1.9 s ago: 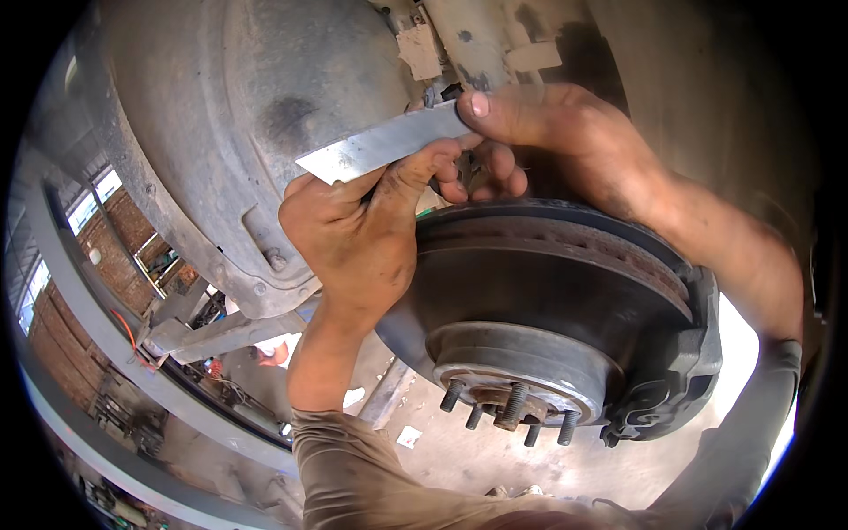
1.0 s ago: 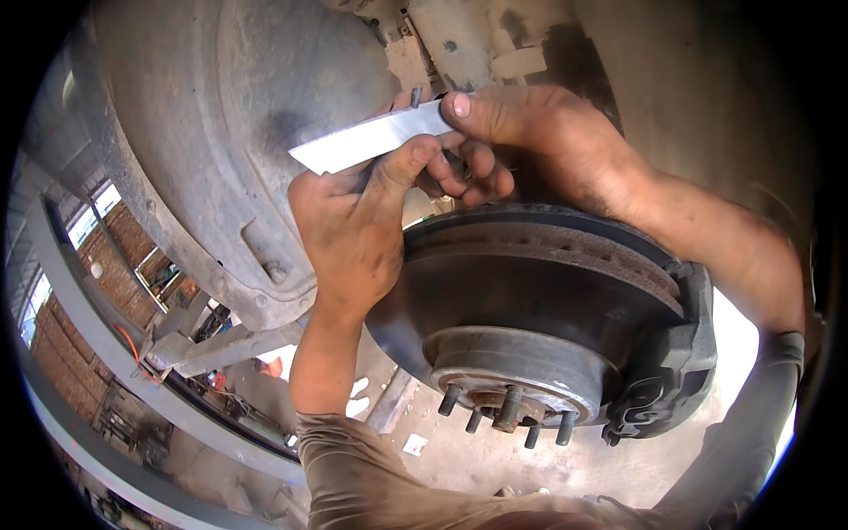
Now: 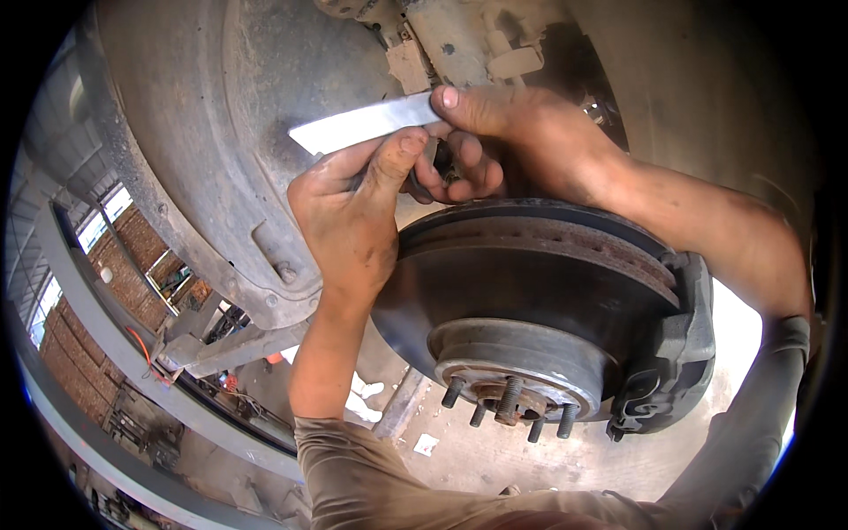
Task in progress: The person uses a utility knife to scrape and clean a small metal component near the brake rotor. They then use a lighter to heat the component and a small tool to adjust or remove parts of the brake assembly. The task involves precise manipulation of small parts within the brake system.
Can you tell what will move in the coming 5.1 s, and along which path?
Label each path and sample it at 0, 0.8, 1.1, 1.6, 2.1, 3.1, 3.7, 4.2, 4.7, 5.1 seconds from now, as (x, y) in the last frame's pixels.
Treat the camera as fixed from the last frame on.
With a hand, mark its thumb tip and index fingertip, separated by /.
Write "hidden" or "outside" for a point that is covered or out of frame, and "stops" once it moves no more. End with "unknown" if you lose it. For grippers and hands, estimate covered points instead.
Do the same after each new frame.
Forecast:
silver utility knife blade: (374, 122) (503, 67) (401, 66) (417, 69) (424, 78) (404, 131) (397, 114) (394, 154) (405, 135) (440, 116)
thin black cable: (414, 131) (421, 163) (434, 167) (435, 174) (424, 141) (431, 157) (430, 191) (437, 185) (444, 179) (433, 179)
left hand: (414, 135)/(420, 122) (412, 134)/(432, 109) (426, 139)/(430, 101) (426, 145)/(430, 108) (418, 150)/(438, 123) (429, 169)/(419, 150) (419, 154)/(424, 136) (416, 156)/(413, 114) (412, 150)/(411, 109) (410, 150)/(402, 116)
right hand: (443, 100)/(433, 143) outside (437, 89)/(420, 71) (446, 90)/(442, 64) (451, 101)/(450, 79) (452, 138)/(428, 116) (441, 123)/(421, 101) (459, 154)/(403, 136) (452, 159)/(415, 129) (445, 138)/(451, 103)

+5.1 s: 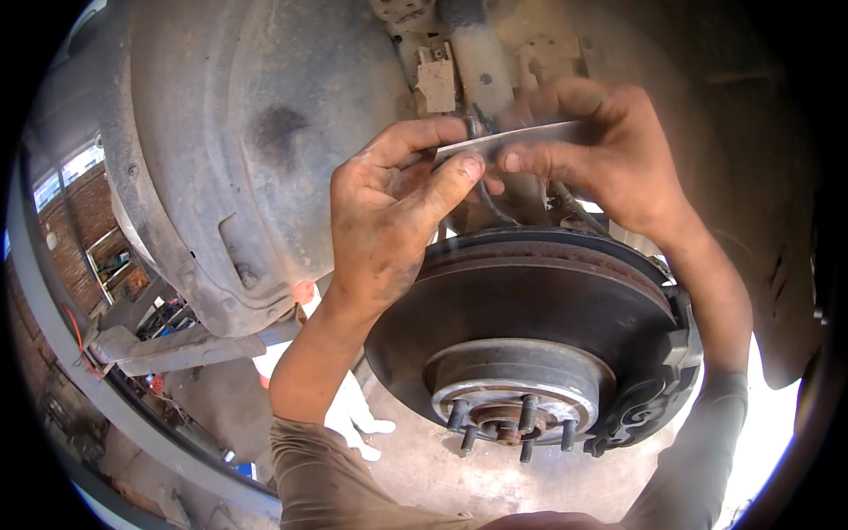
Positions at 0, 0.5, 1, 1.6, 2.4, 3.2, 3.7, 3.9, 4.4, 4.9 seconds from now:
silver utility knife blade: (506, 138) (476, 161) (472, 152) (470, 160) (465, 169) (467, 154) (459, 177) (451, 180) (454, 177) (452, 157)
thin black cable: (485, 196) (482, 203) (490, 130) (483, 136) (488, 143) (488, 149) (488, 152) (485, 154) (484, 153) (478, 155)
left hand: (475, 162)/(461, 128) (472, 177)/(472, 138) (488, 176)/(479, 137) (495, 181)/(481, 140) (496, 186)/(485, 144) (494, 174)/(476, 132) (501, 200)/(490, 144) (497, 202)/(486, 146) (491, 191)/(479, 148) (478, 193)/(475, 173)
right hand: (511, 159)/(514, 129) (513, 148)/(502, 170) (517, 148)/(522, 175) (510, 152)/(507, 193) (509, 156)/(501, 187) (514, 146)/(508, 182) (503, 166)/(505, 200) (498, 176)/(502, 196) (501, 165)/(499, 197) (503, 154)/(500, 195)

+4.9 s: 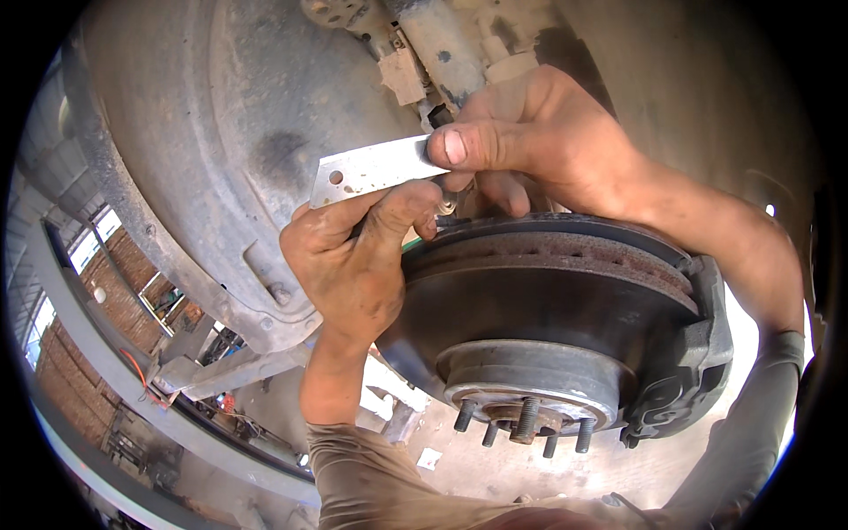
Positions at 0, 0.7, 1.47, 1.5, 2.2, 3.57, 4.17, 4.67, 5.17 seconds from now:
silver utility knife blade: (384, 164) (426, 56) (348, 164) (341, 174) (354, 195) hidden hidden hidden hidden
thin black cable: (419, 151) (412, 156) (380, 231) (381, 232) (381, 228) hidden (479, 190) (473, 178) (437, 151)
left hand: (426, 192)/(424, 170) (425, 174)/(413, 124) (354, 212)/(354, 204) (353, 216)/(353, 208) (366, 244)/(377, 239) (600, 123)/(558, 128) (505, 115)/(516, 111) (480, 124)/(475, 112) (424, 98)/(443, 87)
right hand: (433, 147)/(457, 187) (466, 86)/(468, 112) (390, 164)/(418, 184) (381, 168)/(412, 186) (366, 201)/(389, 184) (612, 115)/(584, 123) (635, 105)/(596, 99) (560, 117)/(543, 94) (501, 94)/(509, 68)

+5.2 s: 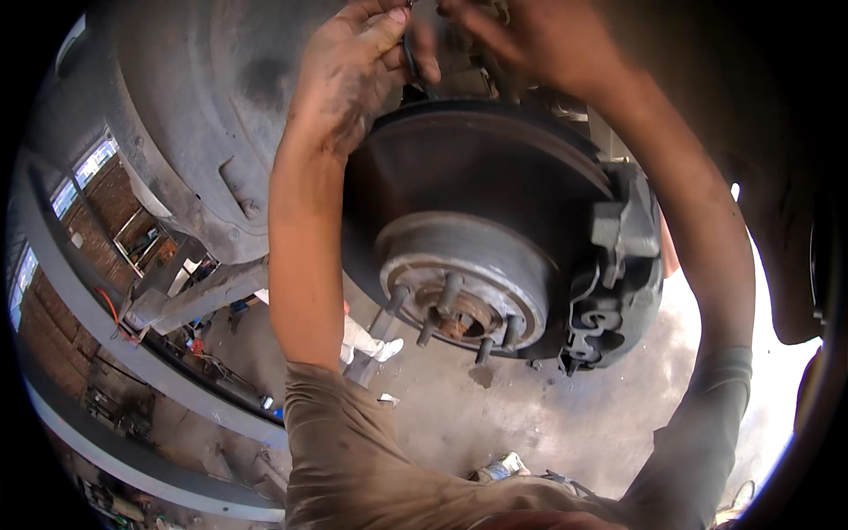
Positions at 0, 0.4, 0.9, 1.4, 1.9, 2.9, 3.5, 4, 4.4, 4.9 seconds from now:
silver utility knife blade: hidden (375, 39) (359, 55) (345, 54) (335, 53) (343, 59) (341, 66) (339, 68) (335, 67) (331, 55)
thin black cable: (408, 56) (386, 75) (402, 98) (410, 106) (398, 103) (384, 99) (408, 105) (380, 47) (400, 98) (396, 102)
left hand: (401, 10)/(421, 7) (383, 40)/(395, 19) (371, 52)/(381, 29) (375, 54)/(376, 34) (366, 50)/(376, 42) (367, 59)/(369, 40) (371, 65)/(376, 43) (383, 66)/(370, 45) (376, 57)/(372, 46) (373, 65)/(375, 61)
right hand: (464, 9)/outside (429, 47)/(433, 21) (396, 41)/(402, 46) (387, 40)/(386, 60) (381, 44)/(377, 59) (386, 50)/(392, 71) (386, 52)/(397, 83) (386, 52)/(394, 83) (383, 57)/(391, 78) (380, 50)/(383, 73)

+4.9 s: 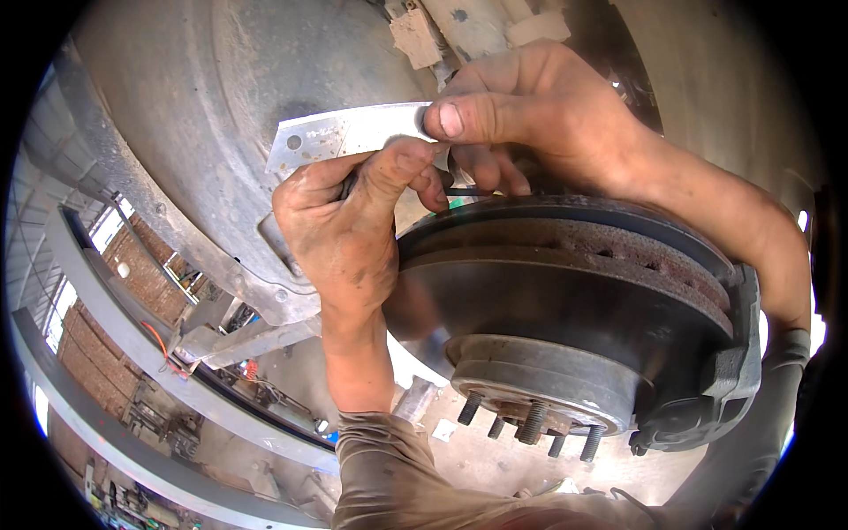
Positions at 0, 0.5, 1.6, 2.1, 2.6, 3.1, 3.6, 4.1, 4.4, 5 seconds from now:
silver utility knife blade: (358, 130) (377, 136) (367, 141) (385, 68) (377, 88) hidden hidden hidden hidden hidden
thin black cable: (458, 191) (471, 189) (462, 192) (408, 114) (436, 167) (434, 186) (429, 176) (428, 181) (436, 182) (457, 142)
left hand: (421, 140)/(422, 128) (443, 151)/(416, 94) (424, 149)/(417, 118) (412, 132)/(399, 98) (431, 121)/(421, 106) (434, 129)/(432, 113) (429, 126)/(422, 112) (420, 142)/(422, 126) (427, 150)/(428, 130) (410, 169)/(431, 131)
right hand: (429, 121)/(435, 145) (444, 125)/(461, 155) (438, 129)/(448, 167) (451, 76)/(447, 100) (462, 93)/(435, 76) (462, 98)/(478, 97) (443, 90)/(484, 126) (445, 94)/(472, 139) (455, 109)/(481, 151) (466, 127)/(486, 157)

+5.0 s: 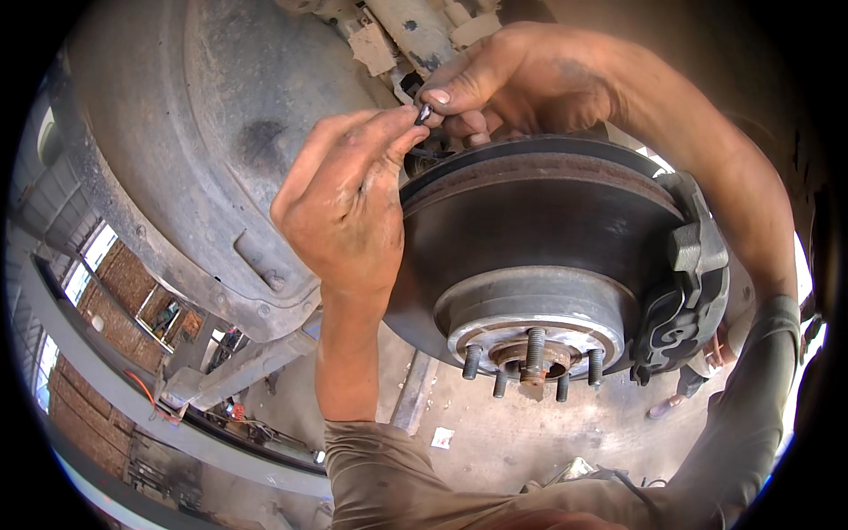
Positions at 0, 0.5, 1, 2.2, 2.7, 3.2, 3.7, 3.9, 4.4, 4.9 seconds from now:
thin black cable: (423, 115) (422, 114) (404, 113) (406, 151) (404, 149) (406, 142) (408, 115) (415, 155) (411, 155) (404, 154)
left hand: (388, 140)/(402, 108) (409, 130)/(405, 113) (405, 123)/(392, 96) (394, 118)/(376, 109) (384, 113)/(378, 108) (392, 110)/(395, 110) (418, 120)/(389, 95) (417, 120)/(393, 105) (402, 124)/(396, 115) (392, 126)/(388, 112)
right hand: (429, 103)/(446, 127) (428, 105)/(464, 130) (416, 94)/(462, 125) (423, 113)/(408, 119) (389, 100)/(420, 120) (401, 100)/(452, 120) (406, 91)/(451, 115) (404, 79)/(426, 112) (413, 91)/(435, 111) (407, 103)/(427, 123)

